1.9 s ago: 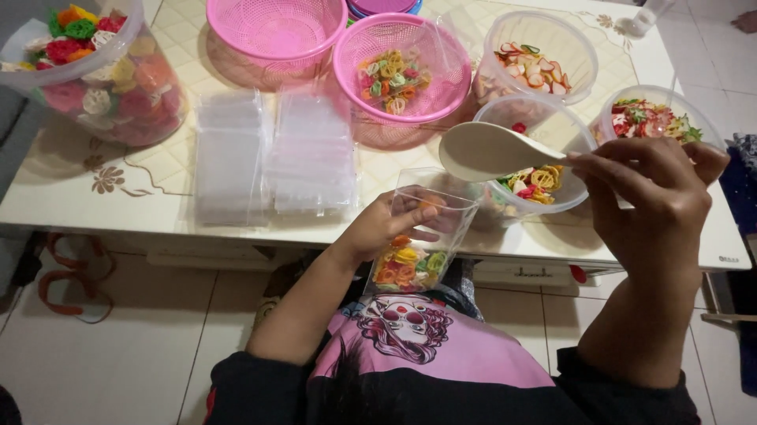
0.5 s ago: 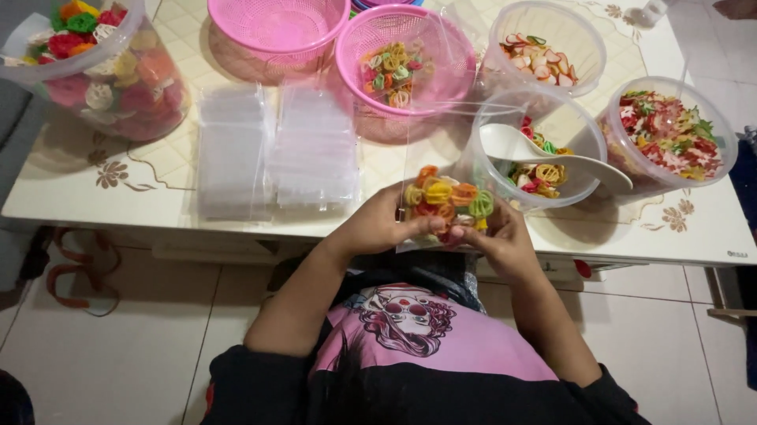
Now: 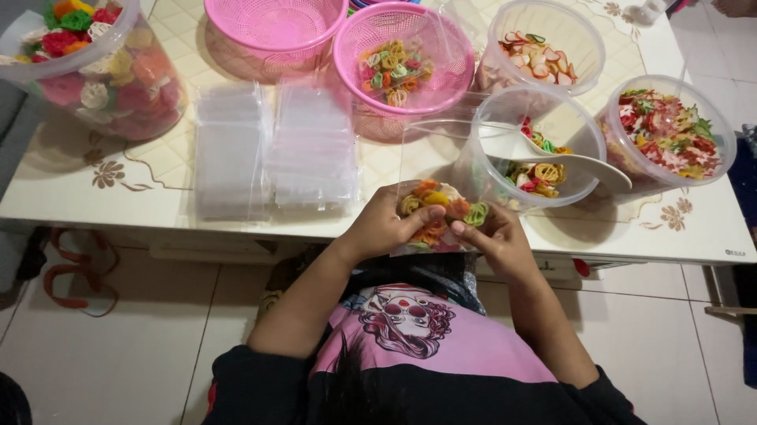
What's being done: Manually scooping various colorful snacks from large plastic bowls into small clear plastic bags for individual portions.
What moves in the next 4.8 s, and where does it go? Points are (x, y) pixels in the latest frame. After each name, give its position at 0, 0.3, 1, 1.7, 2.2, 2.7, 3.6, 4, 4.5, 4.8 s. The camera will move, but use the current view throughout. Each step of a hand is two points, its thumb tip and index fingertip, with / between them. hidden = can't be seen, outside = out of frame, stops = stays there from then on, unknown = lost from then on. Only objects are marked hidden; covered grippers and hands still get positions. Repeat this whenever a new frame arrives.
clear bag of colorful snacks: (441, 198) (444, 199) (439, 210) (436, 210) (436, 222) (434, 222) (448, 235) (454, 235) (445, 238) (443, 241)
left hand: (447, 213)/(443, 208) (450, 224)/(442, 216) (451, 210)/(443, 202) (448, 211)/(439, 201) (412, 163)/(425, 157) (422, 177)/(425, 185) (452, 225)/(449, 220) (450, 225)/(451, 222) (433, 224)/(436, 225) (428, 229)/(430, 230)
right hand: (446, 227)/(454, 214) (455, 227)/(460, 204) (455, 208)/(458, 227) (450, 213)/(453, 204) (447, 220)/(450, 211) (466, 193)/(462, 188) (449, 230)/(457, 224) (457, 226)/(464, 221) (472, 232)/(480, 229) (481, 236)/(492, 237)

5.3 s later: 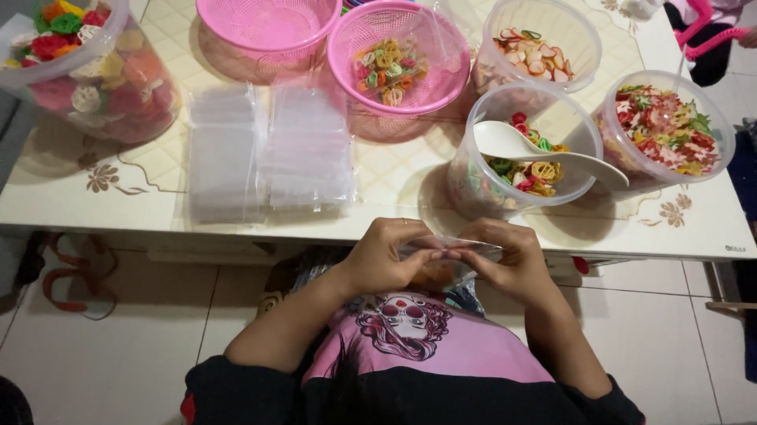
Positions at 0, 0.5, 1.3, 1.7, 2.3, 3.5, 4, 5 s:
clear bag of colorful snacks: (444, 260) (448, 251) (430, 221) (374, 18) outside (367, 12) (382, 22) (373, 35)
left hand: (442, 255)/(443, 254) (435, 247)/(437, 244) (409, 198)/(420, 192) outside outside (391, 24)/(404, 16) outside (336, 35)/(351, 21)
right hand: (452, 252)/(457, 250) (457, 245)/(459, 241) (455, 233)/(466, 197) (501, 217)/(504, 193) (507, 233)/(497, 221) (511, 229)/(500, 224) (500, 231)/(489, 226) (498, 235)/(486, 230)

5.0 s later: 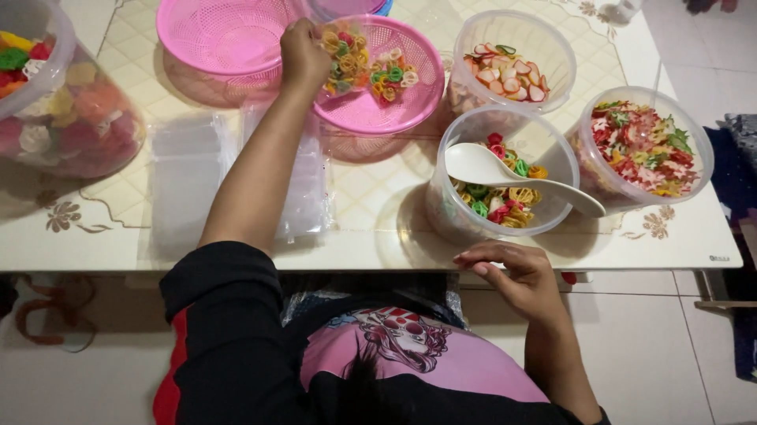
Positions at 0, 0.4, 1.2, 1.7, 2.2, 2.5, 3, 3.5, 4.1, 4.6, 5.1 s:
small clear zip bag: hidden hidden hidden hidden hidden (279, 169) (261, 153) (371, 224) (383, 238) (413, 266) (427, 258)
clear bag of colorful snacks: (394, 74) (394, 74) (401, 53) (348, 111) stops
left hand: (307, 57)/(321, 43) (311, 52)/outside (396, 86)/(412, 74) (299, 203)/(297, 166) (284, 165)/(285, 146) (272, 147)/(278, 152) (254, 196)/(247, 197) (395, 264)/(378, 255) (407, 271)/(405, 259) (421, 286)/(413, 276) (441, 316)/(435, 243)
right hand: (474, 266)/(462, 260) (474, 269)/(461, 262) (475, 267)/(465, 258) (417, 253)/(414, 257) (426, 246)/(417, 281) (424, 247)/(417, 280) (424, 242)/(415, 270) (383, 298)/(408, 257) (399, 286)/(410, 257) (417, 257)/(422, 247) (437, 251)/(444, 235)

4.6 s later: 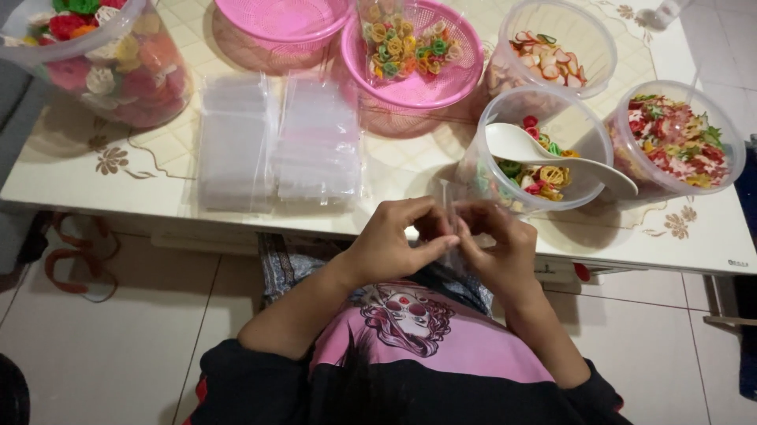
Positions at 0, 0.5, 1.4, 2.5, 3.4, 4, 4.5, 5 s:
white plastic ladle spoon: (551, 157) (551, 157) (554, 142) (546, 147) (564, 166) (569, 151) (548, 157) (545, 154)
small clear zip bag: (450, 224) (464, 219) (449, 212) (448, 209) (449, 205) stops
left hand: (458, 241)/(451, 231) (473, 274)/(476, 201) (461, 260)/(440, 183) (460, 255)/(440, 179) (462, 246)/(442, 174) (462, 240)/(434, 171) (461, 241)/(438, 172) (463, 239)/(440, 170)
right hand: (452, 219)/(459, 209) (472, 215)/(481, 199) (606, 143)/(599, 142) (586, 160)/(590, 154) (625, 184)/(628, 180) (615, 149)/(618, 156) (591, 168)/(593, 164) (608, 166)/(615, 172)

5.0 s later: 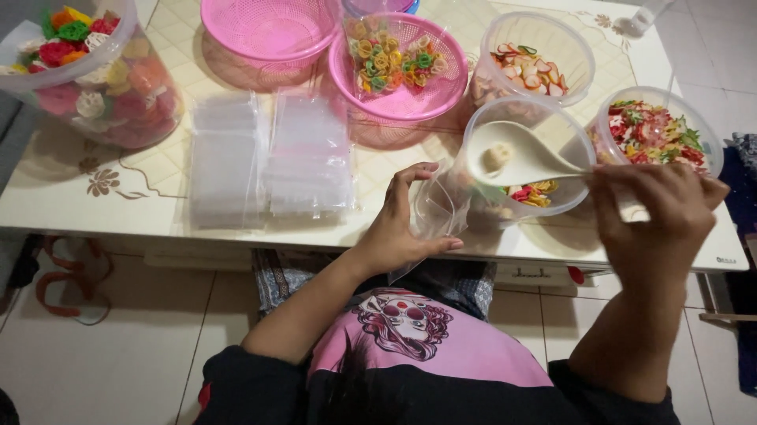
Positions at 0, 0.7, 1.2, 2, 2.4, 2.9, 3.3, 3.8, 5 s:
white plastic ladle spoon: (532, 159) (530, 141) (524, 152) (538, 150) (547, 137) (531, 160) (538, 165) (532, 160) (546, 164)
right hand: (593, 169)/(600, 175) (567, 129)/(564, 137) (568, 152)/(564, 154) (588, 165)/(598, 164) (608, 147)/(606, 165) (563, 159)/(565, 161) (589, 177)/(592, 172) (589, 169)/(599, 171) (599, 177)/(602, 169)

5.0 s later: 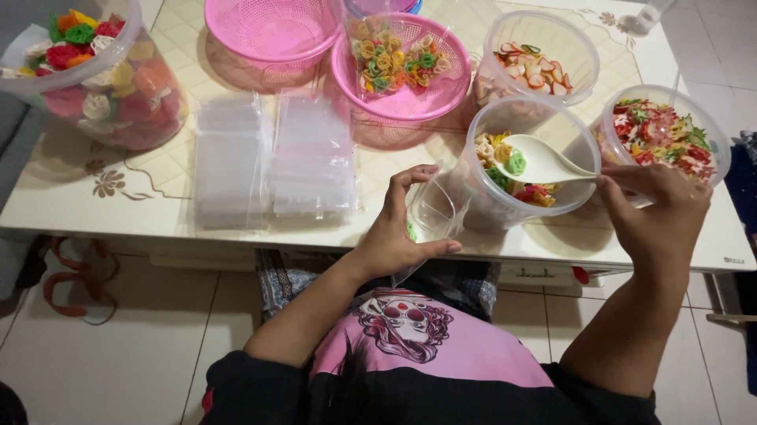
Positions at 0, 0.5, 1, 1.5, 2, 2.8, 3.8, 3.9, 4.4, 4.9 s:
white plastic ladle spoon: (549, 164) (560, 166) (566, 164) (554, 165) (556, 140) (539, 139) (520, 151) (523, 147) (538, 147) (542, 149)
right hand: (603, 178)/(606, 169) (614, 186)/(614, 180) (625, 183)/(625, 178) (611, 185)/(612, 179) (618, 154)/(613, 168) (583, 153)/(591, 153) (557, 151)/(556, 157) (562, 153)/(565, 153) (592, 162)/(597, 161) (596, 162)/(603, 169)

